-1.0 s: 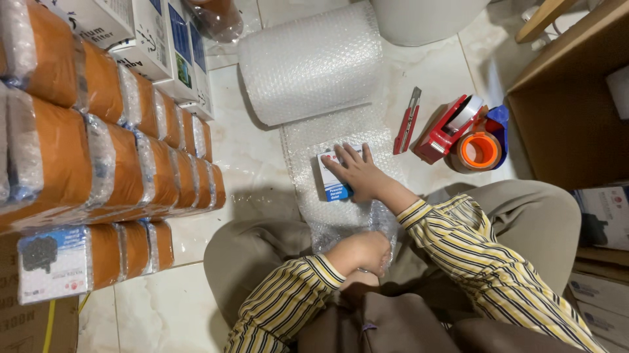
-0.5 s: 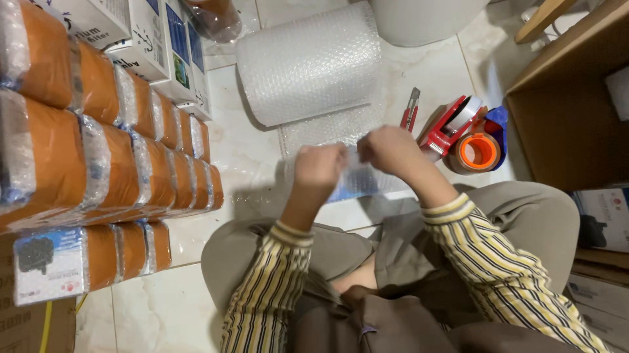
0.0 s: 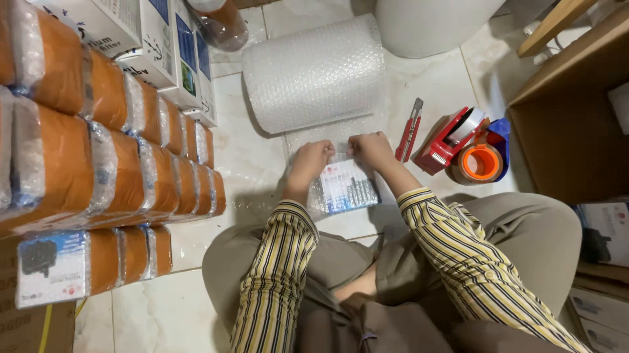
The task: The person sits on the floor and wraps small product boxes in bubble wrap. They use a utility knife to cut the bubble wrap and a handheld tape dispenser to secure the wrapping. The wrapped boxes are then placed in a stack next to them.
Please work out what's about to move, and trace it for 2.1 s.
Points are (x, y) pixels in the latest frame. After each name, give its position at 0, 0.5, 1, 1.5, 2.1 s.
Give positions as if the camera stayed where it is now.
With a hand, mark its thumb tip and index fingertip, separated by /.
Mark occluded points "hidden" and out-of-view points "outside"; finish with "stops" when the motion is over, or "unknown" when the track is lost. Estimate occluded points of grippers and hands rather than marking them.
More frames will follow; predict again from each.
small white and blue product box: (349, 187) (349, 187) (347, 198) (350, 208) (351, 218)
bubble wrap sheet: (346, 181) (352, 190) (359, 190) (362, 199) (366, 206)
roll of bubble wrap: (313, 75) (313, 75) (313, 75) (312, 92) (304, 83)
left hand: (333, 155)/(333, 155) (332, 167)/(333, 171) (333, 167)/(332, 170) (301, 159)/(316, 142) (334, 169)/(338, 162)
right hand: (357, 154)/(350, 147) (377, 150)/(378, 146) (331, 185)/(332, 171) (332, 194)/(337, 181) (333, 204)/(338, 190)

